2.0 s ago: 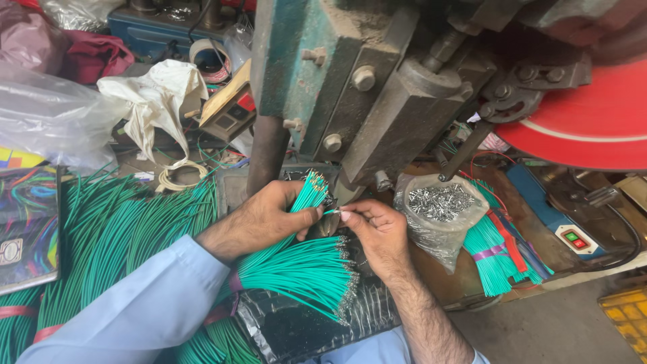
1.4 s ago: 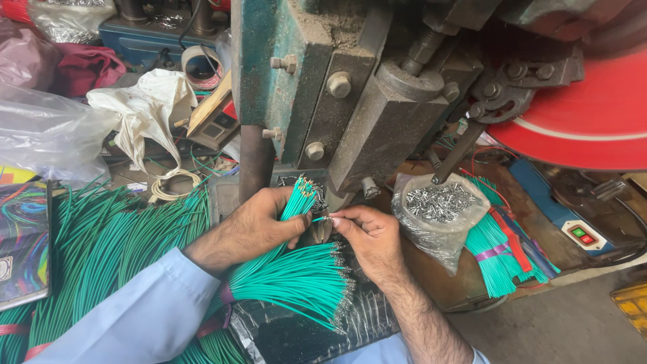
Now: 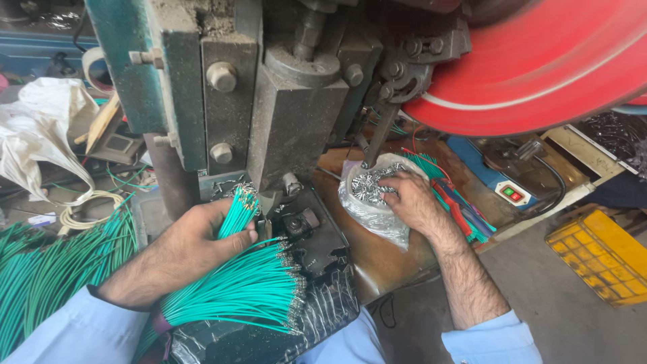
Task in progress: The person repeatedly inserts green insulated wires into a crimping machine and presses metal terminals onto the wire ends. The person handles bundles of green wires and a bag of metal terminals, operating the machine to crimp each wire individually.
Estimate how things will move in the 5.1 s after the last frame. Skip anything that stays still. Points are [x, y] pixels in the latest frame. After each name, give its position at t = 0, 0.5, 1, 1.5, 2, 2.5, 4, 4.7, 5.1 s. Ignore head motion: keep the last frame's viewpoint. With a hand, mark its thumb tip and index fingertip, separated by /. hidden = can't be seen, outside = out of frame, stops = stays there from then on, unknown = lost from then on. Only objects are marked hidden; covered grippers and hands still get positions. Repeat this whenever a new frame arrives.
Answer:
green wire bundle with purple band: [227, 287] [249, 296] [263, 283] [272, 272] [265, 267] [254, 266] [244, 265] [239, 266] [245, 261]
handful of metal terminals: hidden hidden [400, 189] [346, 262] [334, 257] stops
small metal terminal: hidden hidden hidden hidden hidden [304, 202] [289, 202] stops
left hand: [254, 235]/[258, 232] [266, 245]/[270, 242] [284, 221]/[281, 229] [289, 211]/[287, 225] [286, 214]/[282, 218] [279, 214]/[276, 217] [269, 210]/[270, 214] [264, 214]/[268, 213] [267, 209]/[268, 209]
right hand: [384, 196]/[382, 185] [404, 182]/[396, 177] [404, 187]/[400, 180] [358, 258]/[353, 254] [355, 249]/[351, 244] [319, 213]/[313, 206] [300, 201]/[293, 198] stops

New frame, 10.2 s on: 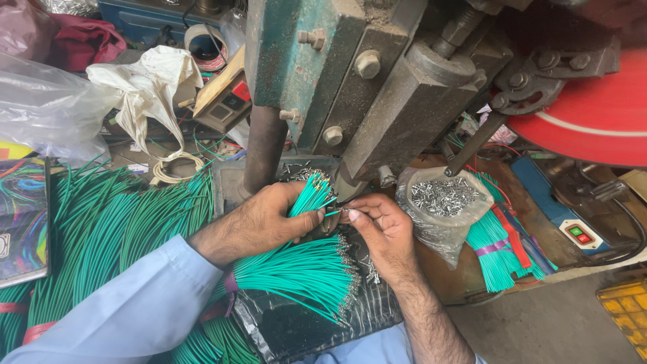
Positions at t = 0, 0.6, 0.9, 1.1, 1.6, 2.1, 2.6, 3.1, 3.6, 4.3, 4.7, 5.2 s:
green wire bundle with purple band: [285, 269] [288, 270] [290, 271] [289, 272] [290, 275] [290, 278] [296, 279] [296, 278] [296, 278] [290, 287] [296, 285] [297, 285]
small metal terminal: [345, 209] [347, 210] [348, 210] [348, 211] [349, 213] [349, 215] [353, 215] [355, 215] [354, 216] [351, 221] [356, 221] [356, 217]
left hand: [320, 218]/[324, 215] [322, 219]/[323, 217] [323, 219]/[325, 217] [322, 221]/[324, 217] [322, 224]/[327, 214] [322, 227]/[325, 219] [328, 228]/[329, 222] [327, 227]/[330, 220] [326, 228]/[328, 221] [324, 238]/[325, 225] [329, 237]/[332, 224] [334, 231]/[336, 225]
right hand: [354, 214]/[351, 205] [356, 215]/[353, 206] [357, 215]/[355, 206] [357, 216]/[355, 207] [359, 217]/[356, 209] [359, 219]/[356, 210] [363, 220]/[361, 210] [365, 220]/[362, 211] [363, 220]/[361, 211] [360, 224]/[357, 216] [365, 223]/[362, 215] [365, 220]/[361, 209]

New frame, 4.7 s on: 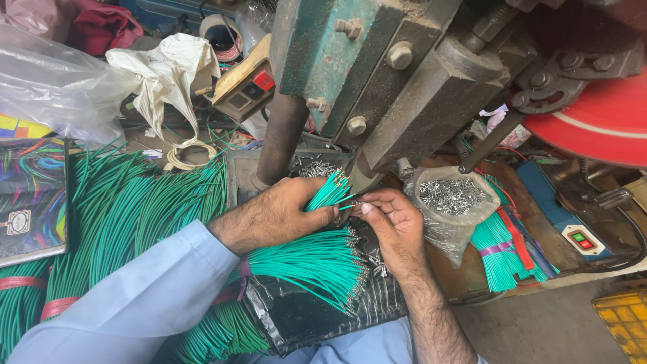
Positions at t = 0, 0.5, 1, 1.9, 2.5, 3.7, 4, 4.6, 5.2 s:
green wire bundle with purple band: [297, 259] [298, 258] [309, 244] [327, 238] [328, 238] [364, 236] [369, 240] [361, 241] [340, 201]
small metal terminal: [358, 203] [358, 199] [357, 191] [366, 190] hidden hidden hidden hidden hidden
left hand: [332, 214]/[335, 203] [337, 209]/[339, 204] [339, 194]/[342, 196] [349, 190]/[348, 193] [352, 202]/[347, 203] [376, 222]/[374, 201] [389, 208]/[377, 214] [389, 203]/[372, 215] [367, 173]/[347, 188]
right hand: [367, 206]/[364, 198] [367, 202]/[364, 193] [364, 195]/[360, 191] [371, 193]/[367, 188] [409, 241]/[408, 232] [436, 234]/[436, 228] [427, 247]/[430, 226] [424, 232]/[420, 225] [443, 85]/[443, 83]

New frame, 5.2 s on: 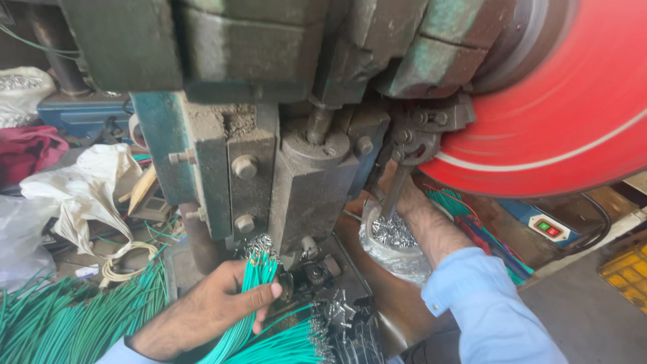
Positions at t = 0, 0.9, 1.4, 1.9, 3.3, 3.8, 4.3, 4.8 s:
green wire bundle with purple band: [253, 339] [254, 270] [249, 298] [245, 290] [248, 329] outside outside outside
left hand: [280, 293]/[263, 316] [273, 265]/[259, 283] [273, 282]/[260, 297] [269, 272]/[262, 292] [269, 300]/[272, 308] [285, 341]/outside [282, 336]/[283, 343] [279, 329]/[276, 331]
right hand: [360, 146]/[360, 143] [326, 198]/[318, 195] [340, 197]/[331, 196] [338, 198]/[330, 199] [370, 322]/[356, 293] outside [378, 346]/[370, 331] [357, 328]/[359, 326]

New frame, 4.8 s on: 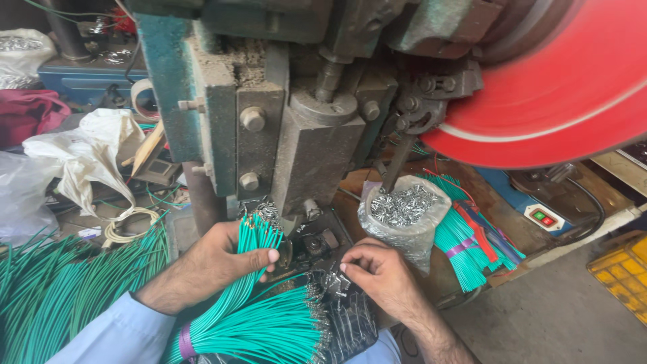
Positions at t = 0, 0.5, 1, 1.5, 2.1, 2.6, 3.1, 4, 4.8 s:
small metal terminal: [342, 265] [294, 237] [289, 237] [288, 237] [289, 240] hidden hidden hidden hidden
small metal terminal: hidden hidden hidden hidden hidden hidden [334, 259] [294, 231] [292, 233]
left hand: [275, 257]/[273, 261] [272, 247]/[270, 255] [265, 245]/[269, 249] [262, 247]/[265, 251] [262, 251]/[267, 254] [265, 250]/[263, 258] [271, 248]/[268, 259] [274, 238]/[270, 245] [273, 240]/[271, 249]
right hand: [345, 270]/[346, 268] [311, 244]/[301, 236] [297, 241]/[292, 236] [295, 240]/[290, 235] [301, 244]/[296, 238] [338, 263]/[330, 258] [342, 261]/[339, 257] [302, 233]/[298, 221] [298, 235]/[294, 231]

